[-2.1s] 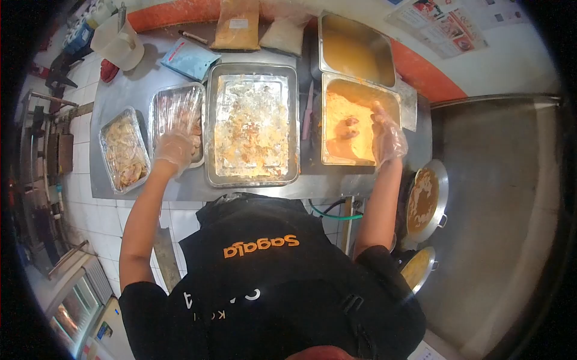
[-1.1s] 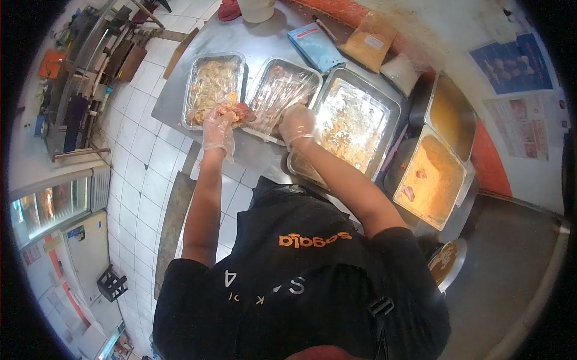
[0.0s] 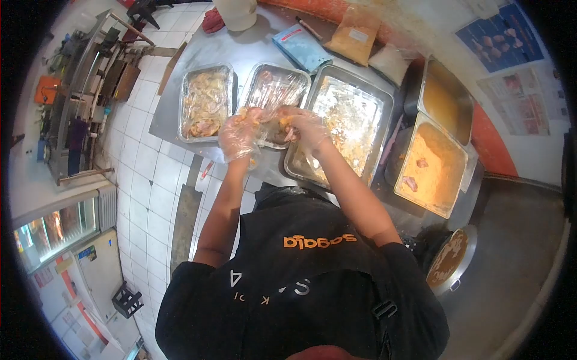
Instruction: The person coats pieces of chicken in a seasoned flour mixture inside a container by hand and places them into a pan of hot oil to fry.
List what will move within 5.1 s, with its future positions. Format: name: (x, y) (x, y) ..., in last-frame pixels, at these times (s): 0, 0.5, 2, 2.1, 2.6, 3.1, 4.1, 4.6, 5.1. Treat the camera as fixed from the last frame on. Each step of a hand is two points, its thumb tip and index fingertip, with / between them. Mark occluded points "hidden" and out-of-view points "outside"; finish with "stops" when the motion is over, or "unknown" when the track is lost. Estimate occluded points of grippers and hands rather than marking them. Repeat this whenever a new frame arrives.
raw chicken piece: (252, 116) (252, 119) (201, 141) (203, 140) (214, 137) (219, 134) (271, 125) (286, 121) (300, 126)
raw chicken piece: (287, 126) (444, 170) (422, 183) (422, 183) (422, 183) hidden hidden hidden hidden
raw chicken piece: hidden hidden hidden hidden (284, 121) (324, 123) (429, 174) stops
left hand: (255, 118)/(249, 120) (258, 116)/(252, 113) (206, 148)/(200, 140) (209, 147)/(203, 138) (211, 140)/(207, 139) (220, 135)/(219, 131) (280, 121)/(269, 116) (291, 120)/(280, 112) (306, 126)/(293, 122)
right hand: (288, 118)/(285, 116) (457, 171)/(455, 160) (279, 129)/(281, 126) (278, 128)/(281, 126) (288, 126)/(288, 125) (337, 125)/(328, 122) (460, 189)/(458, 184) (470, 199)/(466, 194) (460, 200)/(457, 197)

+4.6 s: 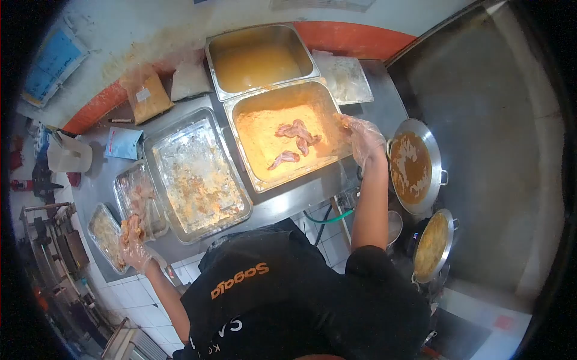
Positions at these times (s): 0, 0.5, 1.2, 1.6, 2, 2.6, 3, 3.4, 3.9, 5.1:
raw chicken piece: (133, 226) (141, 223) (135, 229) (122, 266) (133, 279) (126, 259) (123, 265) (129, 262) (141, 214) hidden
left hand: (133, 225)/(128, 222) (142, 220)/(136, 223) (140, 232)/(134, 231) (126, 269)/(123, 262) (137, 284)/(134, 283) (124, 264)/(126, 257) (122, 270)/(124, 266) (128, 267)/(129, 265) (147, 232)/(143, 225) (179, 217)/(178, 191)
right hand: (347, 121)/(341, 119) (344, 129)/(339, 128) (288, 133)/(280, 128) (157, 218)/(160, 217) (153, 218)/(153, 214) (153, 219)/(154, 218) (148, 227)/(131, 224) (152, 223)/(152, 220) (141, 211)/(142, 202) (329, 132)/(327, 123)

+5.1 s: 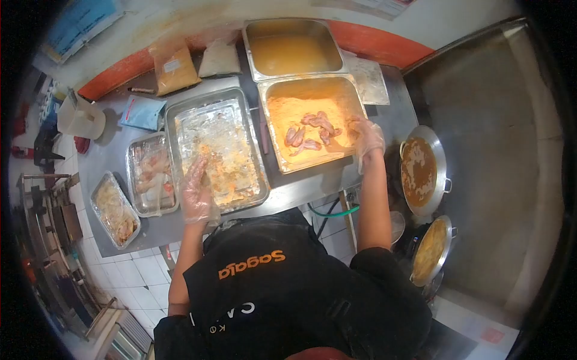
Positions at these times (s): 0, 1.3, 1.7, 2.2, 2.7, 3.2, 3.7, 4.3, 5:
left hand: (202, 189)/(205, 161) (190, 194)/(179, 182) (176, 197)/(167, 189) (166, 187)/(160, 186) (167, 190)/(160, 184) (171, 188)/(164, 187) (291, 139)/(287, 117) (166, 174)/(160, 163) (164, 177)/(162, 181)

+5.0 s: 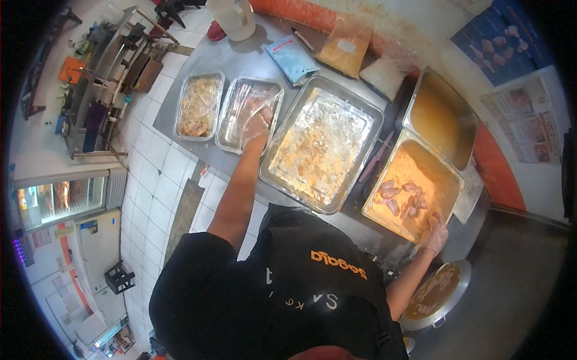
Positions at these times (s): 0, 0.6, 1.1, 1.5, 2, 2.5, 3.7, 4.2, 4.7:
raw chicken pieces: (259, 117) (262, 118) (252, 153) (408, 199) (425, 204) (425, 200) hidden hidden hidden
left hand: (267, 122)/(261, 123) (270, 121)/(262, 123) (262, 158)/(262, 149) (398, 206)/(408, 200) (419, 218)/(433, 204) (418, 211)/(420, 195) (410, 191)/(412, 173) (408, 183)/(409, 175) (405, 190)/(407, 178)
right hand: (434, 219)/(434, 211) (434, 219)/(436, 211) (434, 218)/(437, 210) (419, 224)/(422, 202) (432, 221)/(433, 211) (439, 222)/(439, 212) (429, 197)/(427, 192) (420, 200)/(420, 200) (423, 194)/(419, 193)

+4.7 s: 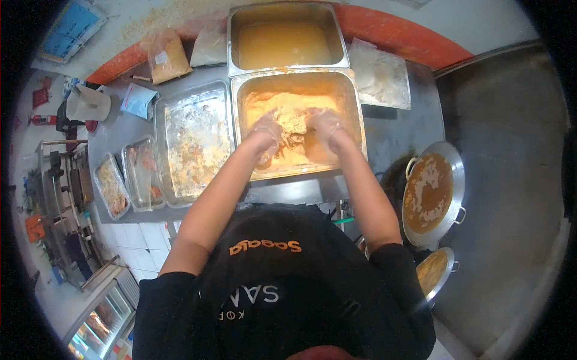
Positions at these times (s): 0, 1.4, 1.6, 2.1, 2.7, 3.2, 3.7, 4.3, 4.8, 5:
bunch of chicken pieces: (294, 130) (276, 113) (284, 129) (276, 108) (276, 129) (287, 114) (288, 139) (285, 113) (291, 127) (298, 123)
left hand: (280, 128)/(280, 114) (271, 104)/(278, 107) (281, 123)/(285, 127) (271, 107)/(277, 109) (283, 119)/(288, 126) (279, 97)/(280, 99) (287, 129)/(288, 127) (275, 104)/(279, 105) (287, 120)/(282, 112) (282, 119)/(279, 108)
right hand: (305, 117)/(305, 118) (287, 108)/(288, 106) (298, 121)/(297, 116) (302, 109)/(301, 105) (296, 129)/(296, 125) (294, 92)/(304, 93) (296, 127)/(303, 133) (292, 107)/(295, 100) (299, 119)/(306, 114) (306, 115)/(310, 114)

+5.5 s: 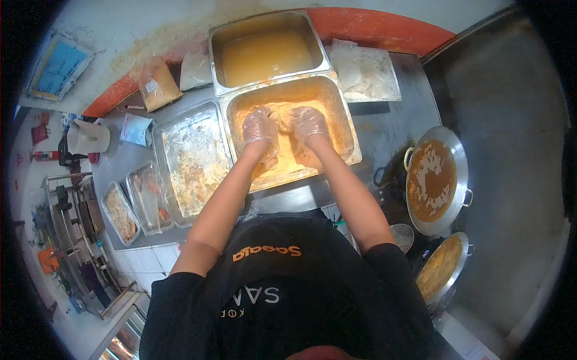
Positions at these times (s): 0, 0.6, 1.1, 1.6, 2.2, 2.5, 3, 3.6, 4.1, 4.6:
bunch of chicken pieces: (284, 129) (284, 136) (288, 137) (276, 118) (285, 126) (286, 126) (273, 45) (272, 54) (271, 47) (270, 113)
left hand: (271, 122)/(269, 113) (257, 127)/(258, 115) (270, 141)/(266, 130) (268, 117)/(263, 101) (279, 120)/(279, 109) (281, 122)/(280, 114) (261, 51)/(257, 48) (259, 56)/(258, 58) (253, 45)/(248, 47) (252, 112)/(254, 103)
right hand: (293, 119)/(295, 116) (308, 110)/(308, 113) (312, 116)/(310, 109) (297, 115)/(298, 115) (293, 116)/(295, 117) (291, 115)/(293, 118) (288, 48)/(288, 44) (282, 53)/(285, 52) (290, 50)/(291, 51) (296, 105)/(297, 102)

